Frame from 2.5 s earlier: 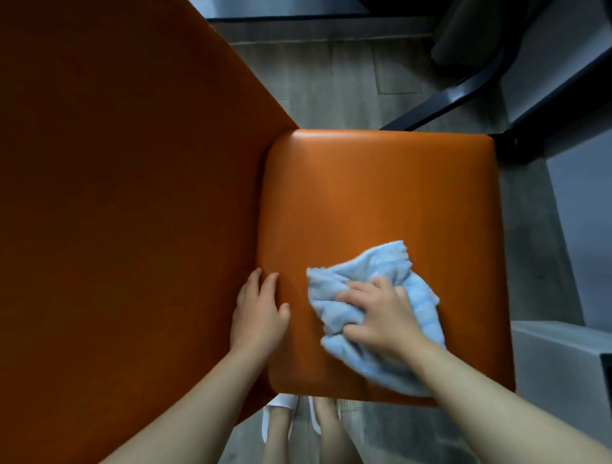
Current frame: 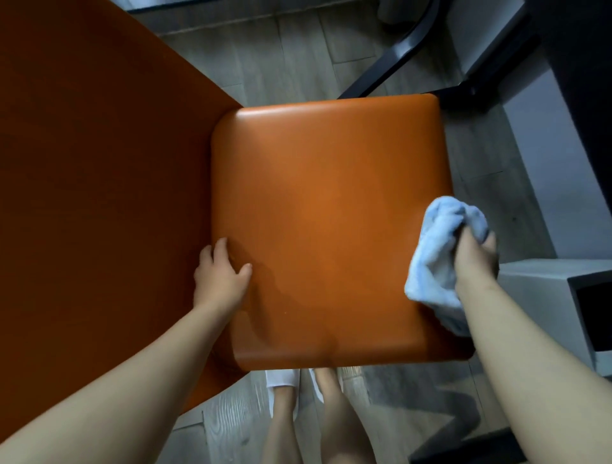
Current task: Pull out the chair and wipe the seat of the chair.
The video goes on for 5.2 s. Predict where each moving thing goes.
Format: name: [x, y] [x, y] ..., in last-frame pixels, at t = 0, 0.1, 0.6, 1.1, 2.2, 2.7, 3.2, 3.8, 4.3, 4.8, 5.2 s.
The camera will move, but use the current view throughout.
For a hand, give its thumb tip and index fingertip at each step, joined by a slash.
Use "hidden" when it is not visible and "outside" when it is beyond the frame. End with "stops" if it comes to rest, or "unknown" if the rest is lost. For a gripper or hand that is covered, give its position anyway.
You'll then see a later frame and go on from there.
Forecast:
light blue striped cloth: [442, 256] [427, 229] [433, 206] [437, 214] [419, 117] [427, 132] [446, 285] [448, 290] [407, 202] [329, 134] [295, 110]
left hand: [248, 258]/[220, 234] [263, 261]/[239, 224] [304, 229]/[284, 167] [306, 238]/[287, 169] [306, 236]/[286, 170] [305, 236]/[285, 169] [298, 235]/[284, 178] [277, 283]/[275, 232] [263, 275]/[266, 231] [261, 217]/[240, 173] [275, 235]/[250, 175]
right hand: [463, 218]/[463, 226] [439, 190]/[453, 191] [456, 167]/[462, 187] [454, 183]/[469, 196] [423, 88]/[442, 94] [432, 100]/[450, 105] [462, 261]/[474, 253] [469, 268]/[495, 274] [370, 210]/[397, 175] [311, 132]/[326, 90] [271, 118]/[272, 97]

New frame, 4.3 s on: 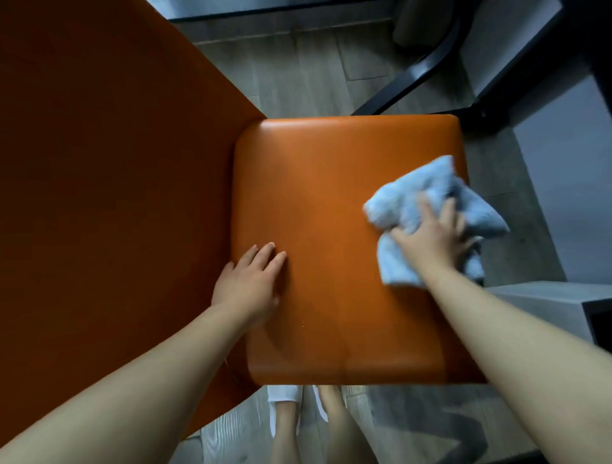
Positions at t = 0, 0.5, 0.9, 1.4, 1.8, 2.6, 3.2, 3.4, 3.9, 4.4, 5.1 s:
light blue striped cloth: [427, 218] [355, 148] [318, 123] [451, 135] [479, 303] [411, 336] [385, 328] [433, 261] [391, 229] [307, 279] [476, 394]
left hand: [281, 285]/[285, 241] [280, 227]/[261, 182] [294, 245]/[270, 184] [294, 242]/[268, 183] [292, 245]/[267, 199] [268, 349]/[270, 304] [263, 360]/[255, 320] [261, 362]/[257, 321] [245, 337]/[245, 307] [221, 325]/[213, 291] [272, 364]/[271, 319]
right hand: [390, 224]/[418, 191] [337, 145]/[354, 106] [295, 130]/[296, 109] [441, 129]/[465, 119] [493, 286]/[496, 298] [395, 351]/[402, 314] [381, 360]/[369, 327] [398, 275]/[409, 231] [372, 245]/[374, 204] [295, 308]/[281, 280] [448, 429]/[442, 406]

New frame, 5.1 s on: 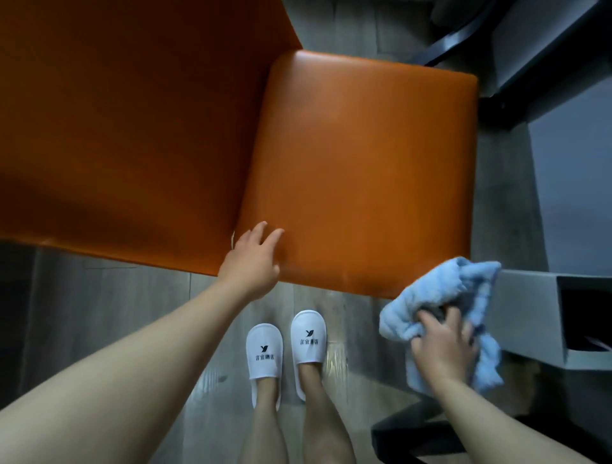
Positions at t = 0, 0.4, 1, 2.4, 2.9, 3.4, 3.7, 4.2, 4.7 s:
light blue striped cloth: [447, 314] [313, 325] [258, 307] [476, 294] [483, 283] [444, 326] [468, 252] [356, 219] [348, 201]
right hand: [417, 341]/[416, 323] [324, 312]/[321, 311] [273, 288]/[277, 283] [472, 296]/[493, 277] [477, 295]/[485, 279] [471, 314]/[468, 307] [439, 253]/[467, 244] [344, 249]/[340, 215] [346, 225]/[339, 199]

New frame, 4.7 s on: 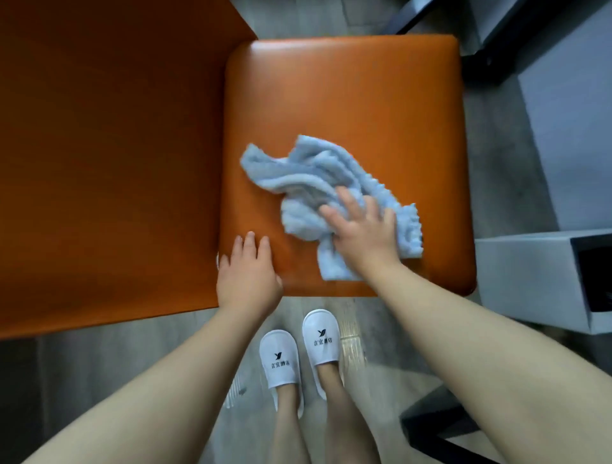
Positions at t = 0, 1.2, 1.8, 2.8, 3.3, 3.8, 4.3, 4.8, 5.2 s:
light blue striped cloth: [333, 199] [400, 244] [386, 270] outside outside outside outside outside outside
left hand: [271, 266]/[262, 228] [259, 269]/[258, 230] [253, 274]/[235, 224] unknown
right hand: [335, 225]/[323, 199] [375, 277]/[371, 251] [402, 261]/[406, 231] outside outside outside outside outside outside

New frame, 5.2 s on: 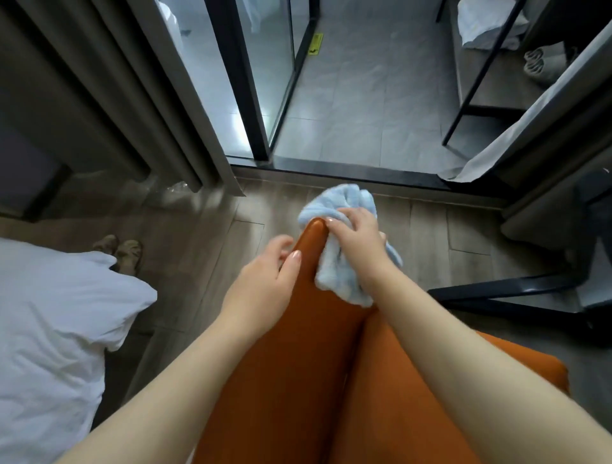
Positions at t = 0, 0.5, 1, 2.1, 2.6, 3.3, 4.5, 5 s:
light blue striped cloth: [346, 239] [350, 242] [360, 256] [379, 299] [443, 329] [396, 328] [375, 391] [387, 446]
left hand: [295, 246]/[299, 235] [328, 234]/[322, 208] [318, 257]/[318, 225] [368, 284]/[362, 277] [358, 318]/[348, 311] [355, 323]/[346, 329] [327, 419]/[323, 394] outside/[311, 450]
right hand: [330, 217]/[327, 219] [347, 233]/[337, 229] [357, 254]/[357, 243] [374, 302]/[383, 290] [430, 329]/[433, 324] [367, 350]/[365, 338] [341, 431]/[329, 409] outside/[333, 441]

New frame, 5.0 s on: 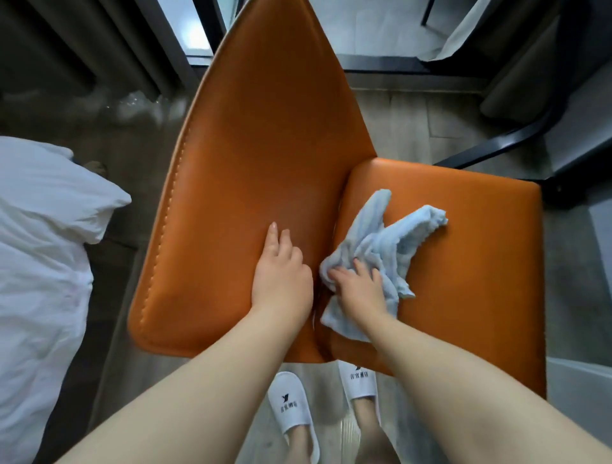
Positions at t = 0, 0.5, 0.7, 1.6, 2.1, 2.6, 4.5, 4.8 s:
light blue striped cloth: [376, 260] [370, 248] [348, 304] [553, 402] [372, 366] [328, 369] outside outside
left hand: [313, 269]/[304, 254] [321, 303]/[309, 297] [322, 304]/[314, 291] [346, 342]/[352, 323] [316, 401]/[342, 378] [264, 385]/[268, 368] outside outside
right hand: [339, 282]/[326, 269] [341, 292]/[325, 270] [356, 392]/[343, 379] [496, 371]/[527, 351] [389, 362]/[388, 358] [348, 372]/[338, 357] outside outside

